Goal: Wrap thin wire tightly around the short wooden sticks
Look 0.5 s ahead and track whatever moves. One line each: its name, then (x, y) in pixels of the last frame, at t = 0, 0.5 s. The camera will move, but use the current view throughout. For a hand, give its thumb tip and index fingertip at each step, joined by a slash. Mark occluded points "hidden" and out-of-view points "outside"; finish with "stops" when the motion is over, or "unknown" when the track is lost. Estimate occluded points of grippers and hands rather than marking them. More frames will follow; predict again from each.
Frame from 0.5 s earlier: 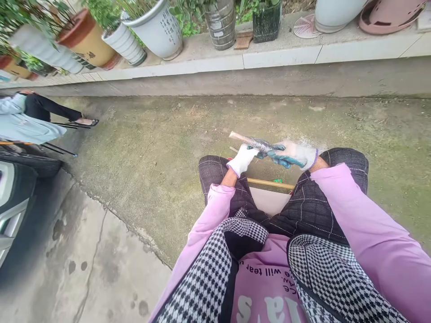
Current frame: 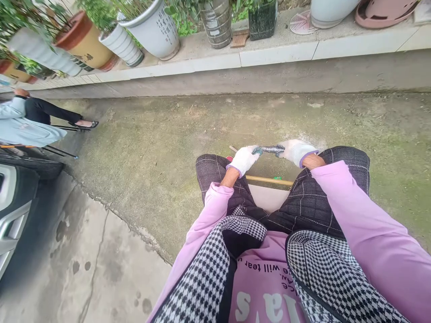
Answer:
right hand: (279, 157)/(279, 156) (276, 167)/(276, 163)

